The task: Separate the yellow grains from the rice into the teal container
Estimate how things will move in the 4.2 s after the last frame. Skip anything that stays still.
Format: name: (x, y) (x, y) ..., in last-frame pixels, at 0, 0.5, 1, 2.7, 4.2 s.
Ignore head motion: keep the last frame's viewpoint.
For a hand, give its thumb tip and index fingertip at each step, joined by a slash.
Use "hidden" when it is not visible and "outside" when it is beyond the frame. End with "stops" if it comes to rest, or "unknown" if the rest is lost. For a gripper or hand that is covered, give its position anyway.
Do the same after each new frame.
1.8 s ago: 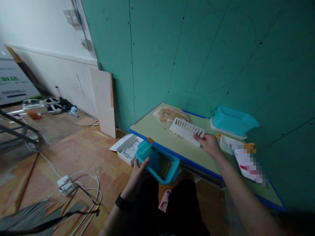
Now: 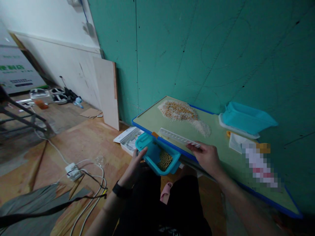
white slotted plastic scraper: (179, 140) (161, 128) (152, 118) (193, 122) (197, 123)
left hand: (148, 146)/(146, 145) (149, 147)/(146, 146) (153, 150)/(147, 145) (150, 150)/(145, 146) (150, 150)/(146, 148)
right hand: (186, 143)/(184, 143) (172, 135)/(165, 131) (157, 125)/(155, 123) (198, 133)/(196, 134) (200, 127)/(199, 131)

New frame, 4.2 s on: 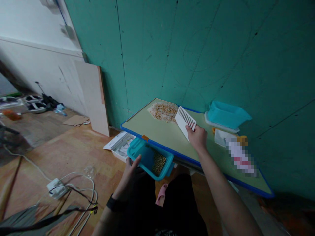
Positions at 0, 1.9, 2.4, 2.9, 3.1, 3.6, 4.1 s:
white slotted plastic scraper: (185, 123) (179, 122) (176, 122) (174, 122) (174, 123) (176, 125) (179, 128)
right hand: (188, 127)/(187, 131) (182, 126)/(184, 131) (179, 125)/(182, 130) (178, 125)/(180, 130) (178, 125)/(179, 129) (179, 127)/(181, 131) (183, 131)/(185, 135)

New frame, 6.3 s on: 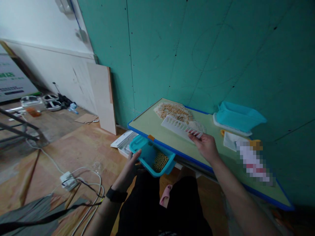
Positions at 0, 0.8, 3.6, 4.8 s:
teal plastic container: (153, 157) (158, 161) (158, 160) (155, 160)
white slotted plastic scraper: (182, 128) (190, 124) (183, 133) (154, 132)
left hand: (142, 149)/(141, 148) (149, 153)/(144, 152) stops
right hand: (187, 132)/(187, 135) (195, 127)/(195, 129) (188, 137)/(187, 140) (164, 141)/(158, 134)

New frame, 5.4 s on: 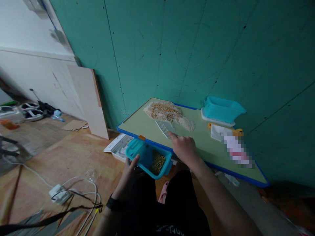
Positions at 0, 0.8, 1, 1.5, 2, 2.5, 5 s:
white slotted plastic scraper: (166, 128) (190, 122) (192, 123) (186, 121) (184, 123) (183, 122) (178, 126)
right hand: (175, 139)/(169, 132) (194, 129)/(195, 133) (195, 128)/(195, 133) (190, 124)/(190, 128) (187, 125)/(187, 127) (186, 124)/(188, 128) (181, 128)/(181, 128)

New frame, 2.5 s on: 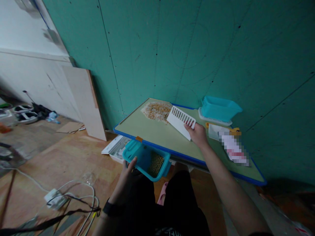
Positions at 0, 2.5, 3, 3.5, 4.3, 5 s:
white slotted plastic scraper: (181, 122) (175, 126) (175, 127) (176, 129) (180, 142) (177, 132)
right hand: (183, 124)/(186, 128) (179, 128)/(179, 128) (179, 130)/(179, 129) (179, 131)/(180, 135) (185, 147)/(184, 149) (180, 135)/(182, 140)

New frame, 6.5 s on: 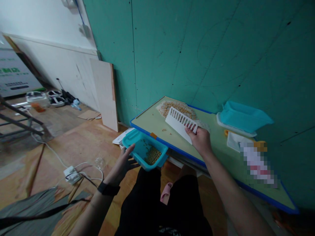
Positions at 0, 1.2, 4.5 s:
teal plastic container: (146, 149) (144, 157) (160, 163)
white slotted plastic scraper: (181, 124) (182, 111) (190, 121)
left hand: (136, 144)/(135, 145) (133, 150)/(132, 149) (150, 154)/(145, 152)
right hand: (185, 127)/(184, 132) (182, 114)/(184, 117) (195, 125)/(194, 129)

